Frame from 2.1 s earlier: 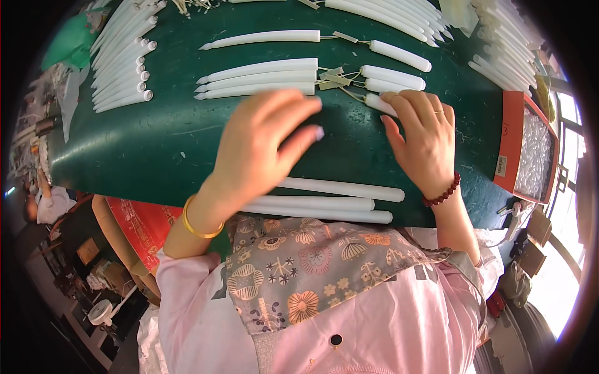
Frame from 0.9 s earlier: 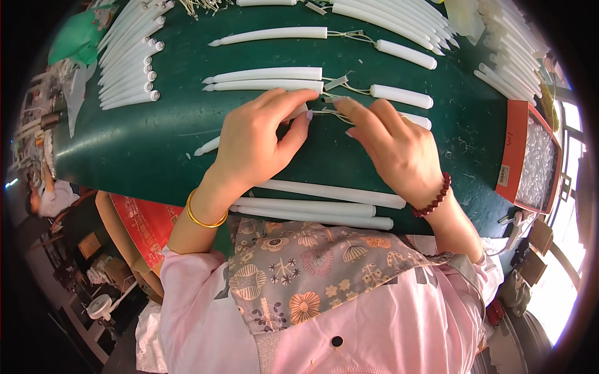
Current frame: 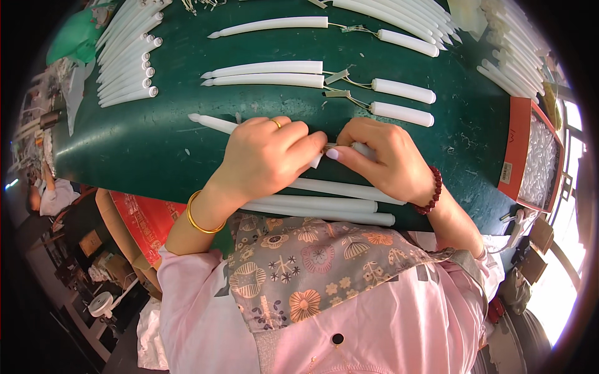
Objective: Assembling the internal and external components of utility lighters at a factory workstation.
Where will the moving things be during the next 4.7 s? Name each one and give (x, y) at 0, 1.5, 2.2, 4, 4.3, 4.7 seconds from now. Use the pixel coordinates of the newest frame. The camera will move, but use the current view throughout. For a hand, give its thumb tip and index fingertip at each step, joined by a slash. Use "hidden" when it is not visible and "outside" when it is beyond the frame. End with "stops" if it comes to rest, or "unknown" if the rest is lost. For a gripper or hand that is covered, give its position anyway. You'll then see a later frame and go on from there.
white LED taper candle: (301, 151) (305, 149) (298, 116) (327, 162) (333, 160) (327, 153)
white LED taper candle: (309, 80) (309, 80) (309, 80) (309, 80) (309, 80) (311, 97)
left hand: (305, 153)/(316, 140) (333, 155)/(289, 149) (296, 124)/(293, 110) (319, 172)/(325, 152) (318, 171)/(322, 149) (311, 105)/(317, 87)
right hand: (338, 153)/(340, 144) (325, 202)/(317, 127) (348, 142)/(324, 121) (345, 178)/(344, 154) (340, 175)/(340, 151) (378, 124)/(378, 104)

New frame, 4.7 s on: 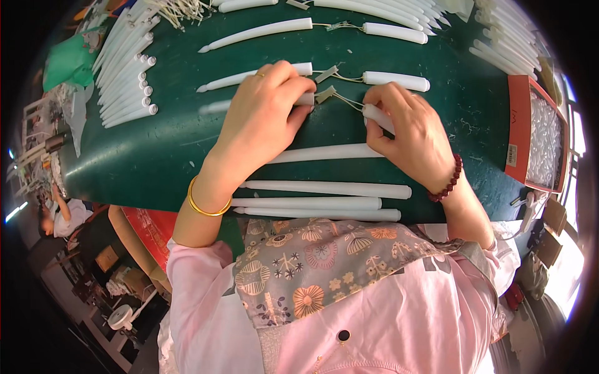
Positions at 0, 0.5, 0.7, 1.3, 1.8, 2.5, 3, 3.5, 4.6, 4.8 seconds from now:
white LED taper candle: (305, 99) (328, 111) (319, 104) (323, 116) (326, 124) (318, 133) (312, 116) (317, 119) (325, 151) (322, 151)
left hand: (304, 107)/(308, 89) (329, 119)/(344, 97) (316, 112)/(328, 89) (319, 119)/(340, 98) (350, 161)/(324, 115) (343, 143)/(301, 131) (314, 129)/(313, 109) (311, 131)/(320, 108) (317, 159)/(324, 137) (320, 157)/(325, 139)
right hand: (373, 119)/(370, 99) (355, 121)/(362, 112) (363, 123)/(365, 113) (347, 129)/(355, 117) (360, 152)/(369, 154) (344, 161)/(335, 150) (356, 135)/(337, 106) (359, 138)/(340, 109) (351, 165)/(347, 146) (351, 166)/(348, 148)

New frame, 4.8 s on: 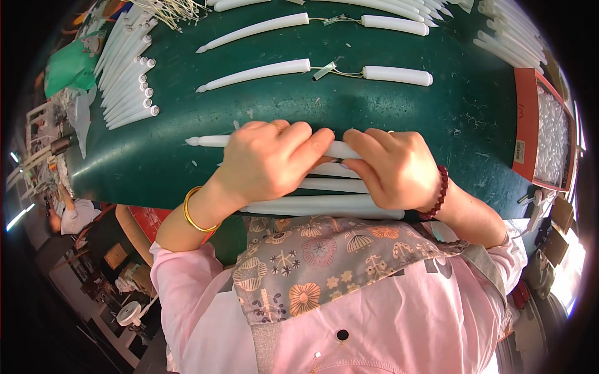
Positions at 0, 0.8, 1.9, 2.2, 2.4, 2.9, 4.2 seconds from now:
white LED taper candle: (323, 149) (317, 111) (314, 152) stops
white LED taper candle: (301, 65) (301, 65) (340, 97) (338, 77) (339, 86) (337, 117) (335, 110)
left hand: (321, 155)/(326, 137) (304, 119)/(309, 103) (345, 115)/(357, 91) (329, 90)/(341, 64) (330, 93)/(346, 71) (355, 134)/(328, 117) (321, 118)/(338, 95)
right hand: (354, 163)/(351, 145) (362, 122)/(358, 101) (358, 110)/(371, 92) (376, 95)/(375, 88) (371, 103)/(370, 101) (347, 125)/(345, 125) (372, 123)/(358, 98)

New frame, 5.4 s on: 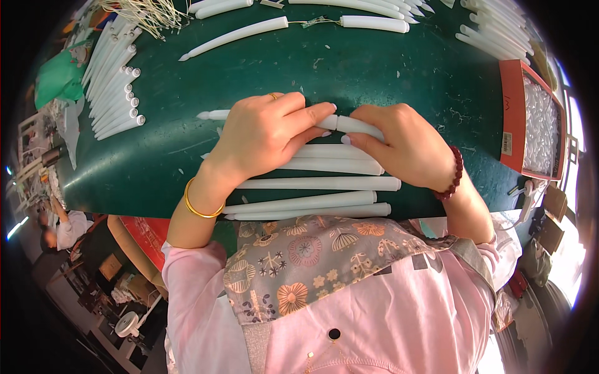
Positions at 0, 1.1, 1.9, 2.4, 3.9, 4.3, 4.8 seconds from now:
white LED taper candle: (301, 164) (301, 164) (302, 172) (280, 163) hidden hidden hidden
white LED taper candle: (304, 151) (304, 151) (298, 158) (279, 150) hidden hidden hidden
white LED taper candle: (323, 122) (325, 110) (291, 148) (265, 139) hidden hidden hidden
white LED taper candle: (281, 22) (281, 22) (281, 22) (281, 22) (281, 22) (281, 26) (281, 83)
bunch of closed white taper candles: (307, 199) (307, 199) (306, 206) (266, 175) hidden hidden hidden
left hand: (315, 129)/(328, 107) (320, 117)/(332, 93) (280, 214)/(297, 155) (252, 164)/(270, 116) (191, 32)/(195, 8) (271, 49)/(265, 17) (294, 87)/(307, 61)
right hand: (354, 135)/(359, 129) (354, 124)/(347, 99) (373, 161)/(364, 118) (357, 161)/(359, 99) outside (376, 39)/(371, 24) (343, 94)/(334, 69)

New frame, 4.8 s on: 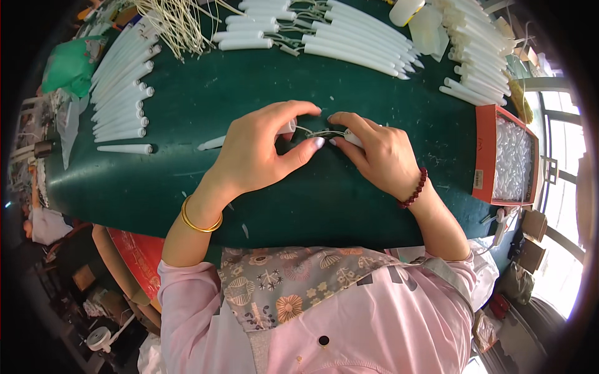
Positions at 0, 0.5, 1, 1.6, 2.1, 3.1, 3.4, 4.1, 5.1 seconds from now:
white LED taper candle: (288, 127) (292, 148) (305, 140) (301, 152) (295, 145) (307, 146) (306, 152) (309, 175) (310, 181)
left hand: (302, 133)/(316, 112) (311, 151)/(312, 141) (304, 147)/(321, 122) (329, 168)/(293, 155) (307, 149)/(291, 148) (300, 159)/(306, 135) (299, 158)/(305, 140) (305, 181)/(314, 165) (307, 192)/(299, 178)
right hand: (340, 142)/(335, 120) (333, 158)/(330, 147) (339, 146)/(340, 143) (329, 185)/(324, 156) (326, 172)/(319, 138) (335, 163)/(324, 140) (333, 168)/(328, 149) (334, 187)/(330, 169) (340, 192)/(336, 178)

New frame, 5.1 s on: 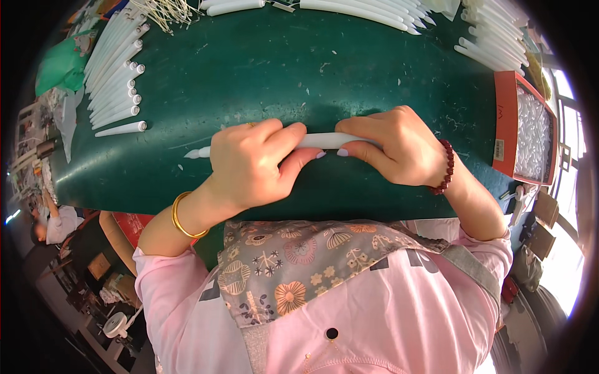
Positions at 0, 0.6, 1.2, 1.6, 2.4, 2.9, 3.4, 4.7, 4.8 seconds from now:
white LED taper candle: (314, 140) (200, 62) hidden hidden hidden hidden hidden hidden hidden
bunch of wired white candle halves: (323, 6) (323, 6) outside (322, 8) outside hidden (318, 44) (267, 82) (262, 85)
left hand: (310, 152)/(299, 135) (185, 74)/(178, 58) (129, 46)/(130, 21) (354, 66)/(404, 11) (414, 29)/(422, 4) unknown
right hand: (347, 151)/(342, 134) (362, 38)/(360, 4) outside (391, 34)/(384, 17) (408, 71)/(425, 16) (365, 81)/(398, 12) (387, 82)/(377, 56) (361, 30)/(350, 17) (361, 55)/(358, 44)

